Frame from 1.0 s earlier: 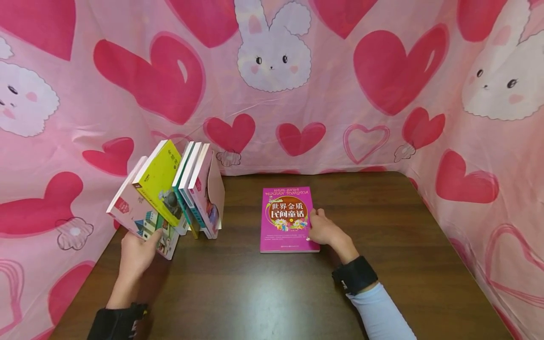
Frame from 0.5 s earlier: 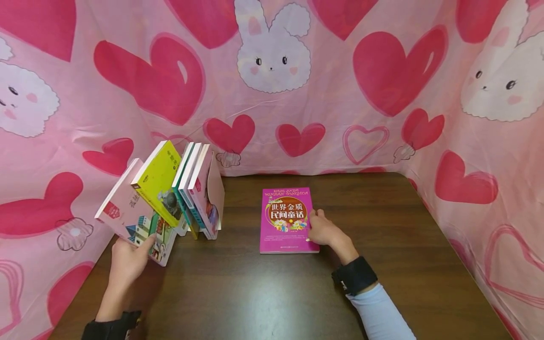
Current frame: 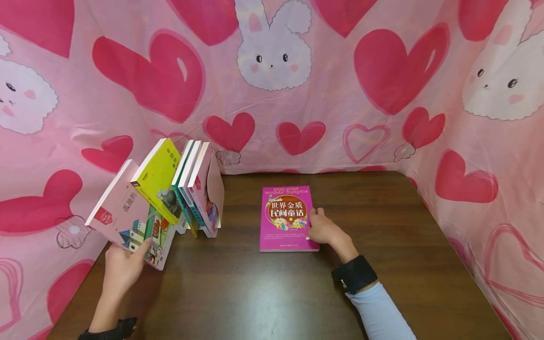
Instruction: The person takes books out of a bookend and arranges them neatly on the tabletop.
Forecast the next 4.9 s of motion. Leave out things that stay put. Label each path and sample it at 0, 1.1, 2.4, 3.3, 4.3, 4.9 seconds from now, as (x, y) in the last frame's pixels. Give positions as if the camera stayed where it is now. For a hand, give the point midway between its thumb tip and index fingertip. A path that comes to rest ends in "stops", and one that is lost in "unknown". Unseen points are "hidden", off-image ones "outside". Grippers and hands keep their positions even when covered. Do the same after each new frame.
light pink book with houses and a crab on the cover: (131, 216) (121, 230) (125, 242) (144, 243) (176, 237) (190, 229)
left hand: (139, 234) (128, 251) (135, 267) (152, 265) (181, 256) (193, 245)

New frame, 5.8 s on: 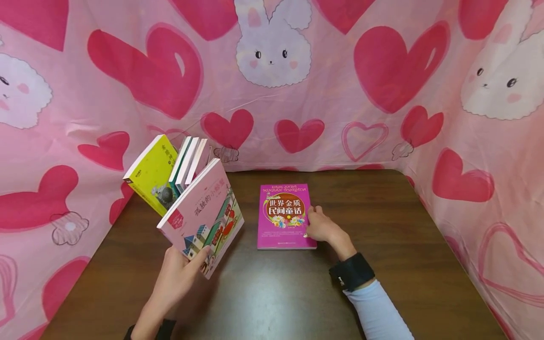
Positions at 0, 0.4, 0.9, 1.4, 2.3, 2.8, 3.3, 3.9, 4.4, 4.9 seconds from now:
light pink book with houses and a crab on the cover: (204, 218) (211, 215) (218, 211) (226, 209) (238, 205) (247, 205) (250, 202) (253, 200) (255, 199) (259, 197)
left hand: (206, 236) (213, 232) (219, 229) (223, 225) (232, 222) (239, 221) (240, 214) (237, 209) (234, 209) (234, 201)
right hand: (307, 221) (307, 221) (306, 221) (307, 219) (279, 196) (274, 197) (279, 197) (281, 195) (283, 195) (286, 196)

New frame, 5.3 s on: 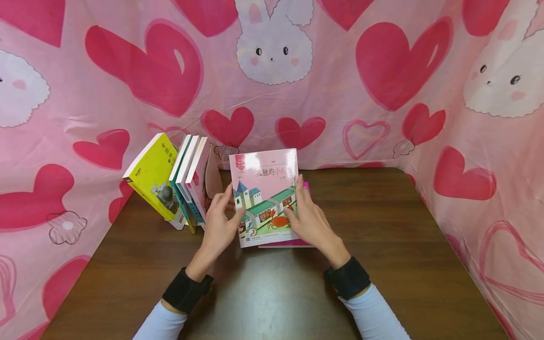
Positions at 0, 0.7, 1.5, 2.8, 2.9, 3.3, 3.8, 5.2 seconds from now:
light pink book with houses and a crab on the cover: (266, 196) (274, 200) (281, 205) (286, 210) stops
left hand: (236, 196) (245, 195) (254, 197) (264, 208) (264, 210) (266, 213) stops
right hand: (291, 195) (294, 198) (300, 203) (304, 209) (305, 209) (305, 210) (305, 210) (303, 214)

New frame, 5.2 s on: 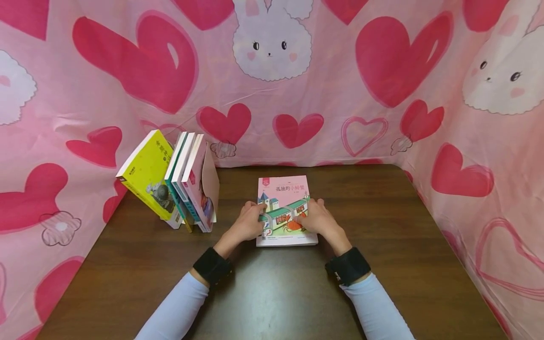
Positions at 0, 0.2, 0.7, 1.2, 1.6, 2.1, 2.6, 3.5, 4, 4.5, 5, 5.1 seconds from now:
left hand: (265, 216) (265, 216) (265, 216) (263, 221) (254, 224) (226, 227) (183, 221) (147, 206) (157, 197) (161, 193) stops

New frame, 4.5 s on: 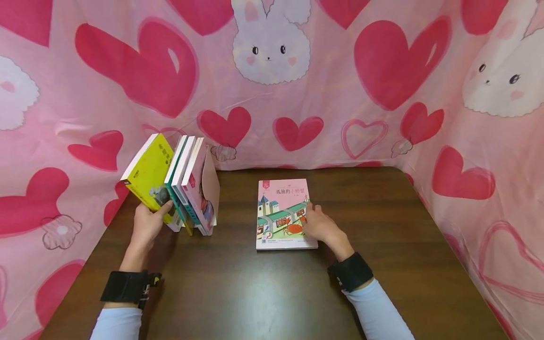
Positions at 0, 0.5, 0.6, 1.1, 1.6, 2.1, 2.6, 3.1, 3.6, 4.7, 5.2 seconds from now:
thick yellow book: (150, 177) (150, 177) (151, 177) (152, 179) (151, 179) (152, 181) (149, 185) (147, 188) (145, 190) (145, 197) (142, 202)
left hand: (162, 196) (161, 195) (161, 195) (163, 198) (162, 198) (161, 198) (159, 201) (157, 205) (154, 207) (151, 217) (148, 223)

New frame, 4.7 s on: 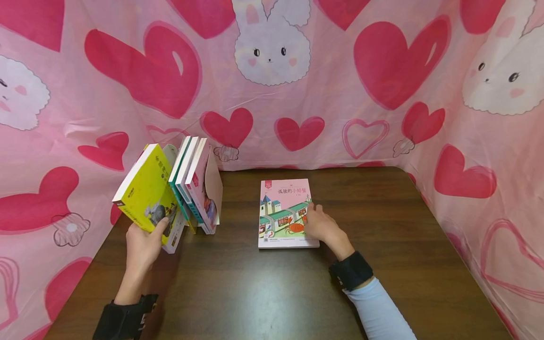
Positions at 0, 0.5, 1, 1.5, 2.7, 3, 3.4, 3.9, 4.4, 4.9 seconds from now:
thick yellow book: (150, 195) (147, 200) (144, 206) (144, 212) (148, 231) (155, 234) (164, 234) (175, 230) (185, 225) (195, 215)
left hand: (156, 215) (153, 221) (151, 228) (151, 236) (154, 258) (161, 257) (170, 257) (182, 254) (190, 247) (198, 235)

